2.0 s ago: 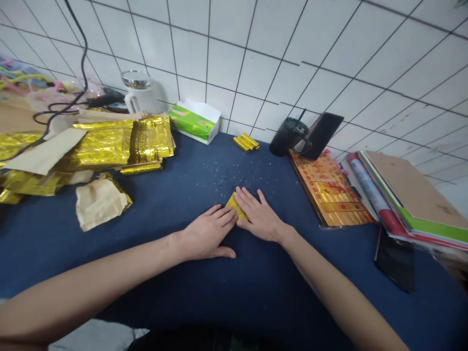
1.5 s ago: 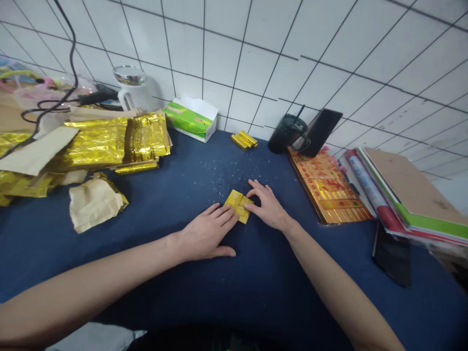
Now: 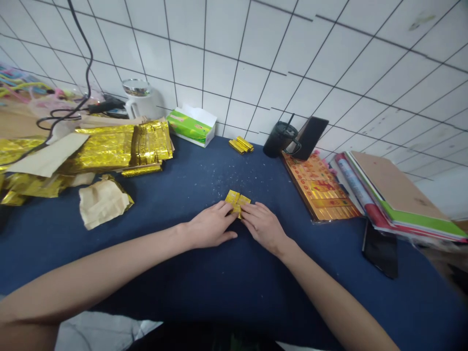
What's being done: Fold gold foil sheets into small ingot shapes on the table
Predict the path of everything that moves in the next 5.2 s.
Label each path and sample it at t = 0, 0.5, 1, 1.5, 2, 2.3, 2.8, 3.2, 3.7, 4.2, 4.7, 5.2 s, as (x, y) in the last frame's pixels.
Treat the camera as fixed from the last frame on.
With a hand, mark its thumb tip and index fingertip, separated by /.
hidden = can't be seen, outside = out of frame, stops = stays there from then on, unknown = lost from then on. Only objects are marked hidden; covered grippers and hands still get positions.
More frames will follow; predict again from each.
left hand: (235, 235)/(238, 217) (233, 217)/(238, 218) (232, 218)/(238, 218) (233, 218)/(241, 215) (233, 215)/(232, 218) (234, 214)/(231, 219) (235, 217)/(231, 220) (233, 219)/(237, 218) (234, 219)/(238, 218) (230, 219)/(237, 220) (227, 206)/(232, 205) (236, 223)/(241, 220)
right hand: (244, 220)/(236, 217) (252, 216)/(243, 217) (248, 220)/(238, 218) (248, 220)/(239, 217) (249, 218)/(243, 220) (248, 217)/(243, 220) (247, 219)/(241, 220) (247, 221)/(235, 219) (245, 215)/(238, 205) (241, 197)/(239, 199) (248, 200)/(253, 206) (245, 216)/(246, 225)

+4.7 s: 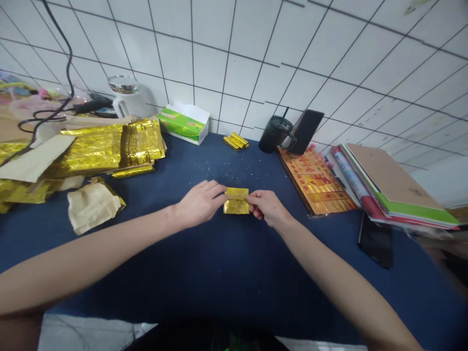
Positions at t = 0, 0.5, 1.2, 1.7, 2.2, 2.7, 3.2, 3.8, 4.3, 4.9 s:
small folded gold foil sheet: (236, 201) (240, 203) (239, 209) (239, 210) (235, 212) (238, 211) (239, 211) (238, 212) (239, 212) (235, 210)
left hand: (222, 204)/(227, 203) (232, 221)/(237, 217) (228, 225)/(237, 220) (238, 249)/(244, 220) (238, 248)/(240, 223) (239, 246)/(241, 223) (238, 248)/(241, 224) (240, 248)/(241, 223) (240, 249)/(241, 226) (240, 249)/(237, 229)
right hand: (244, 197)/(249, 203) (241, 214)/(243, 222) (255, 218)/(245, 207) (255, 220)/(246, 203) (236, 229)/(232, 201) (253, 217)/(243, 210) (243, 200)/(239, 198) (240, 198)/(240, 200) (245, 191)/(241, 195) (240, 223)/(232, 204)

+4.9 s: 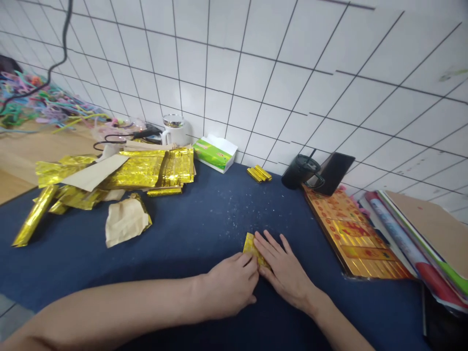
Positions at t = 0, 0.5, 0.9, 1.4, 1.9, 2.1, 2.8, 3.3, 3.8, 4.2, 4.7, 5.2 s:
left hand: (258, 302)/(255, 274) (256, 301)/(256, 272) (255, 289)/(258, 272) (252, 260)/(254, 264) (249, 262)/(251, 265) (248, 262)/(251, 263) (245, 261)/(244, 263) (246, 260)/(249, 259) (247, 257)/(247, 260) (247, 255)/(246, 258) (245, 250)/(248, 256) (242, 246)/(244, 251)
right hand: (259, 267)/(252, 241) (274, 270)/(265, 269) (277, 273)/(262, 267) (273, 274)/(260, 264) (271, 271)/(260, 267) (269, 273)/(259, 268) (261, 263)/(251, 262) (260, 265)/(251, 260) (259, 259)/(253, 261) (260, 254)/(254, 257) stops

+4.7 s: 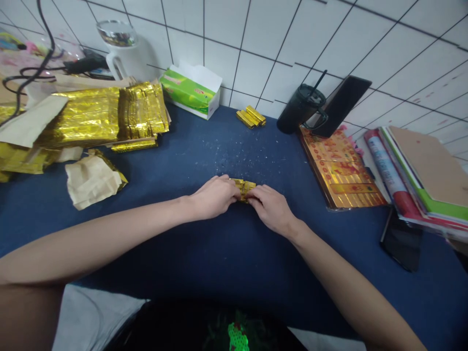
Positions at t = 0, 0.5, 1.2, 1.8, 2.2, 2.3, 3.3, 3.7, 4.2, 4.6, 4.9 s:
left hand: (236, 198)/(239, 203) (233, 194)/(235, 199) (231, 194)/(234, 195) (236, 200)/(244, 197) (237, 208)/(246, 203) (237, 211)/(246, 202) (238, 231)/(245, 203) (237, 231)/(246, 204) (240, 238)/(246, 203) (239, 244)/(246, 206) (239, 245)/(248, 208)
right hand: (251, 199)/(246, 200) (251, 197)/(247, 200) (252, 199)/(250, 200) (247, 188)/(255, 179) (245, 186)/(249, 164) (245, 186)/(248, 163) (258, 190)/(249, 179) (253, 206)/(243, 195) stops

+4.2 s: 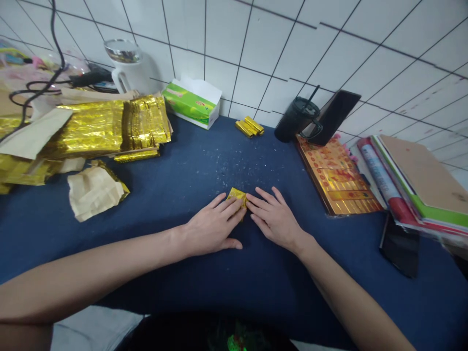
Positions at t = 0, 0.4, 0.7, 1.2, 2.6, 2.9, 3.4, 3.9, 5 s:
small folded gold foil sheet: (237, 200) (237, 200) (236, 201) (236, 201) (244, 208) stops
left hand: (242, 248)/(247, 212) (242, 253)/(247, 215) (241, 254)/(249, 217) (243, 255)/(248, 220) (238, 248)/(239, 220) (237, 248)/(237, 222) (234, 234)/(239, 210) (229, 218)/(235, 202) (232, 201)/(231, 200)
right hand: (254, 214)/(244, 205) (254, 215)/(243, 205) (254, 215)/(244, 203) (254, 213)/(244, 203) (247, 249)/(242, 225) (236, 257)/(235, 223) (236, 268)/(236, 232) (223, 285)/(229, 236) (224, 282)/(227, 237)

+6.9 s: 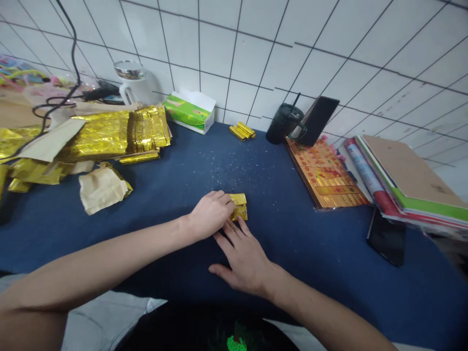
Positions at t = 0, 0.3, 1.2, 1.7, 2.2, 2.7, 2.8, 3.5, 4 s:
small folded gold foil sheet: (237, 207) (236, 206) (233, 205) (231, 205) (232, 204) (240, 192) stops
left hand: (229, 210)/(228, 212) (227, 208)/(231, 208) (228, 210)/(227, 205) (225, 214)/(228, 205) (224, 213)/(229, 203) (228, 198)/(238, 188) (230, 198)/(237, 188) (232, 201)/(235, 192) (231, 196)/(236, 193)
right hand: (210, 270)/(211, 232) (244, 225)/(235, 218) (237, 231)/(228, 216) (240, 225)/(229, 216) (233, 238)/(225, 214) (224, 225)/(228, 199) (224, 227)/(229, 199) (237, 214)/(238, 189) (244, 203)/(239, 203)

